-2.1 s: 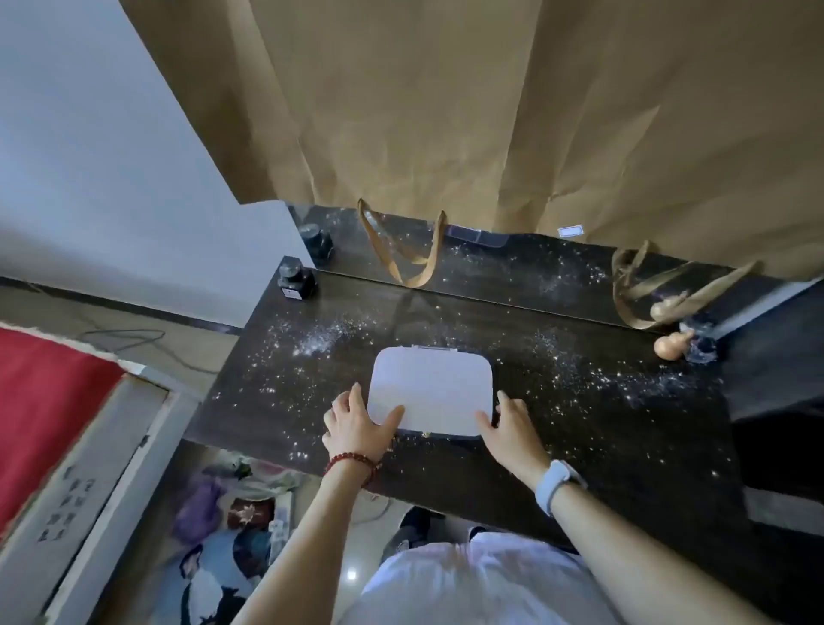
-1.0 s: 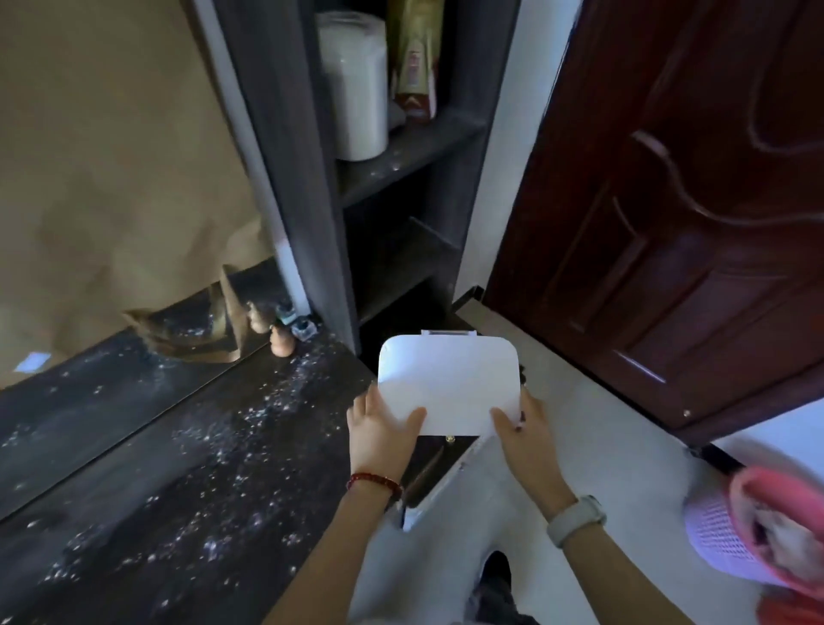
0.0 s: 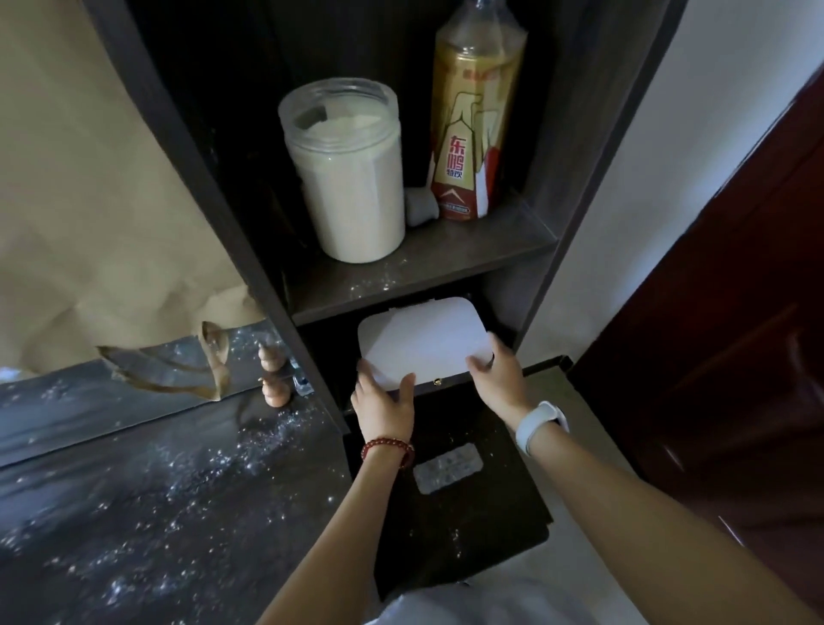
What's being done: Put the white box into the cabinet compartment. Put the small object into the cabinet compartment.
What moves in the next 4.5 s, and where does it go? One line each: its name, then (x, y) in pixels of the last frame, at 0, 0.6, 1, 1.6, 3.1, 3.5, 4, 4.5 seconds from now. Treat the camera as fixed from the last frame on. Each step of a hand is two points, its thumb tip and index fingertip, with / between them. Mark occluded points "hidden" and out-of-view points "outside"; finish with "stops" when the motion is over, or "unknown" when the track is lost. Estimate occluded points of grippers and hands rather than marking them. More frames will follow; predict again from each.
small clear plastic case: (448, 468) (448, 468) (448, 468) (444, 470) (383, 346) stops
small tan gourd: (276, 390) (276, 390) (276, 390) (276, 390) (276, 390) (276, 390) (274, 394) (300, 390)
small clear bottle with black cap: (301, 384) (301, 384) (301, 384) (301, 384) (301, 384) (301, 384) (310, 421) (321, 464)
left hand: (411, 374)/(362, 360) (435, 431)/(391, 409) (454, 526)/(412, 501) (441, 533)/(408, 508) (323, 564)/(286, 538) (231, 474)/(219, 444) (246, 414)/(243, 382) (283, 390)/(285, 386)
right hand: (469, 354)/(485, 333) (488, 433)/(488, 404) (471, 470)/(456, 439) (469, 496)/(458, 461) (385, 530)/(366, 509) (279, 434)/(267, 393) (291, 422)/(290, 402) (298, 470)/(310, 441)

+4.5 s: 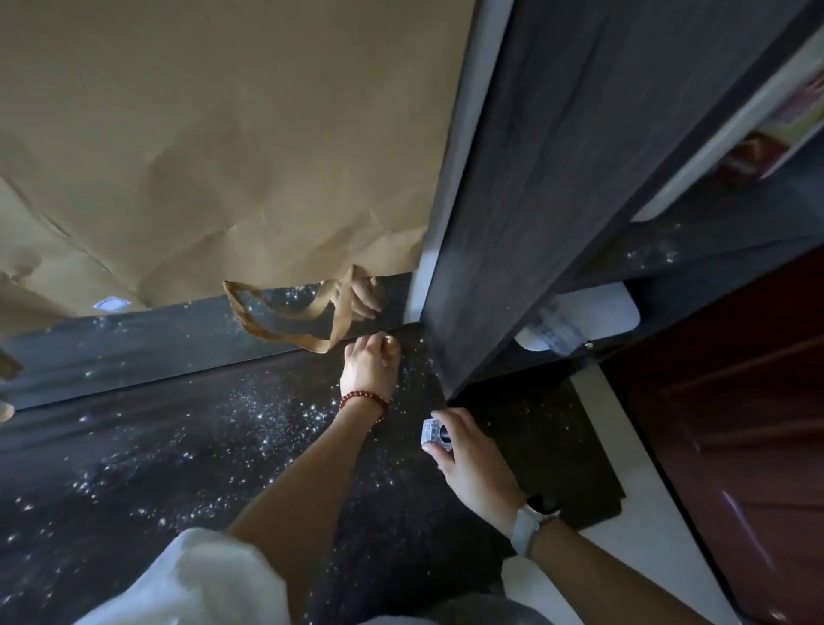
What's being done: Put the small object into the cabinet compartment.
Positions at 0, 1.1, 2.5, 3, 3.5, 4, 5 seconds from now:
small tan gourd: (390, 347) (572, 285) hidden hidden hidden hidden (590, 272)
small clear bottle with black cap: (436, 433) (614, 304) hidden hidden hidden hidden (618, 294)
left hand: (389, 348)/(386, 342) (614, 297)/(585, 285) outside outside outside outside outside
right hand: (424, 440)/(430, 409) (621, 319)/(625, 291) outside outside outside outside outside

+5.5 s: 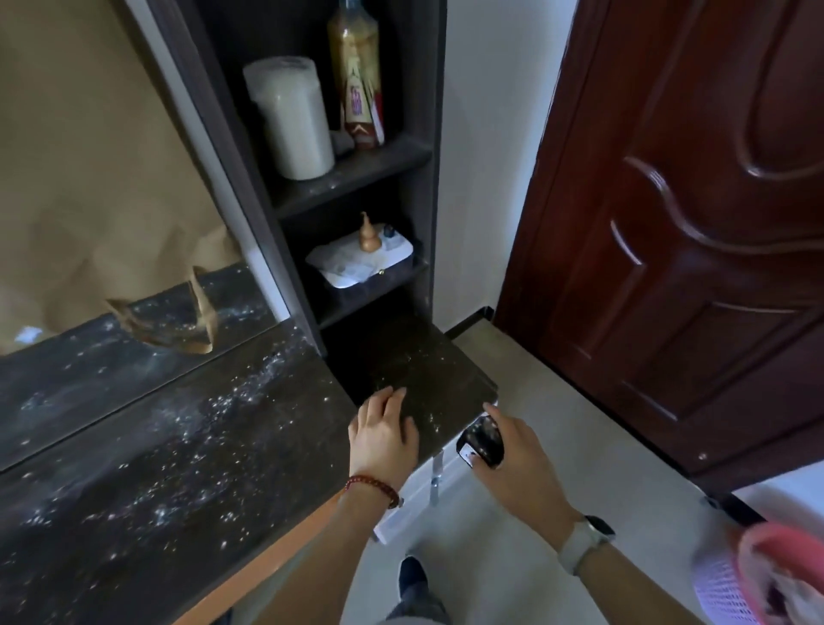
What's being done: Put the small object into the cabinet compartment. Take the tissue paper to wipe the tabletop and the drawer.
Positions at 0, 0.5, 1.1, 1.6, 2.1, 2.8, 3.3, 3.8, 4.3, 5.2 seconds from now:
black ink bottle with white label: (480, 442) (385, 291) (335, 274) (338, 265) stops
left hand: (408, 412)/(400, 381) (315, 293)/(274, 273) (297, 275)/(268, 255) (297, 276)/(268, 256) (369, 336)/(332, 322) (679, 429)/(676, 405) outside outside outside outside
right hand: (469, 451)/(483, 397) (377, 298)/(375, 253) (335, 284)/(326, 250) (340, 280)/(335, 236) (404, 310)/(400, 298) (772, 473)/(758, 474) outside outside outside outside

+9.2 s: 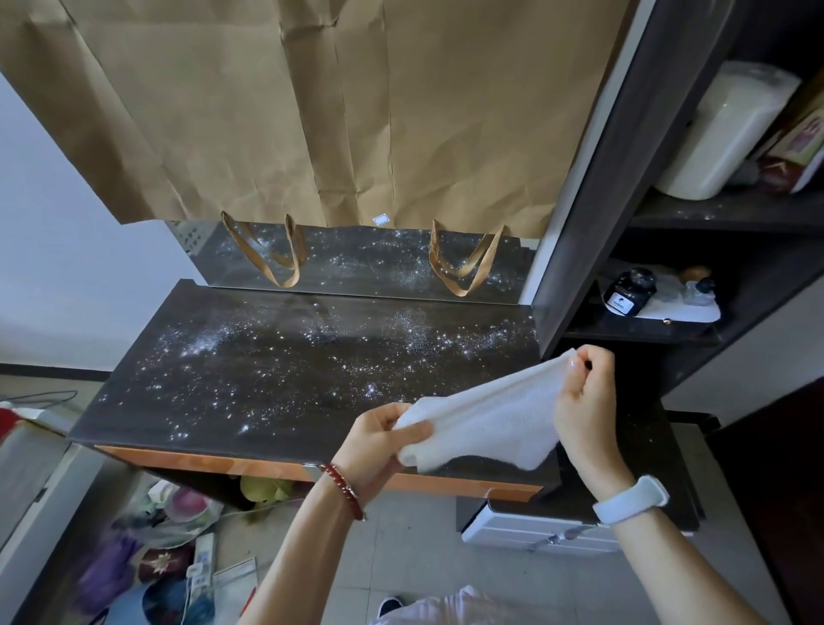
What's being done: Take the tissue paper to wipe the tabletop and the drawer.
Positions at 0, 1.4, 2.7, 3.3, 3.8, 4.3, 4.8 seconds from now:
white tissue sheet: (493, 417) (424, 428) (431, 350) (501, 432) (499, 335) (503, 437) (286, 384)
left hand: (436, 429)/(431, 425) (340, 391)/(326, 363) (380, 384)/(365, 363) (379, 387)/(366, 361) (378, 387)/(366, 360) (380, 386)/(368, 359) (170, 390)/(167, 374)
right hand: (573, 357)/(564, 351) (414, 435)/(423, 403) (424, 346)/(432, 325) (502, 424)/(515, 402) (497, 323)/(518, 310) (492, 430)/(511, 409) (269, 379)/(298, 357)

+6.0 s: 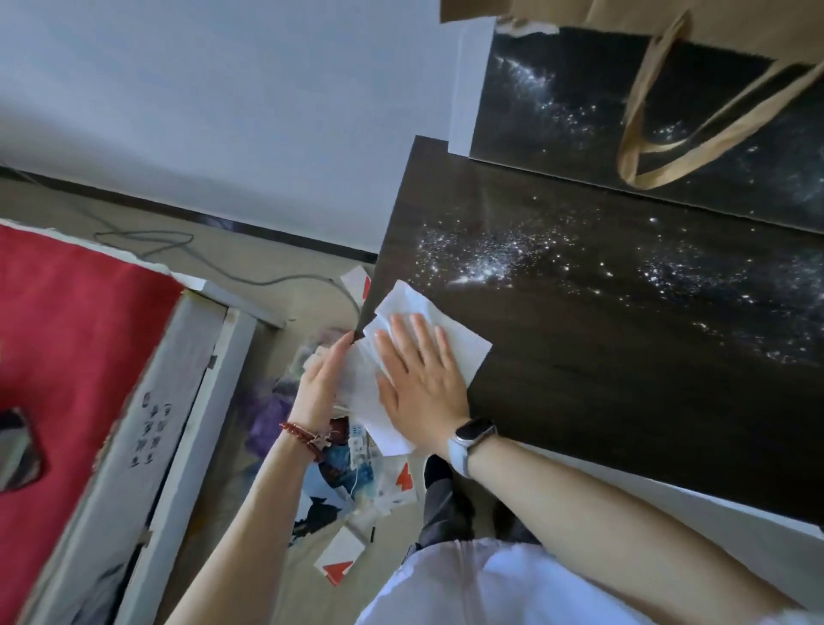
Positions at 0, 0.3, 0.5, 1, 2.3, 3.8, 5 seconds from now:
white tissue sheet: (409, 363) (394, 293) (375, 378) (567, 390) (723, 249) (697, 311) (467, 216)
left hand: (350, 339)/(358, 331) (306, 341)/(333, 336) (301, 346)/(312, 336) (474, 382)/(460, 341) (755, 278)/(740, 234) (724, 341)/(718, 298) (497, 236)/(492, 198)
right hand: (385, 373)/(388, 330) (369, 294)/(371, 253) (352, 388)/(342, 345) (564, 371)/(583, 329) outside outside (633, 310)/(652, 293)

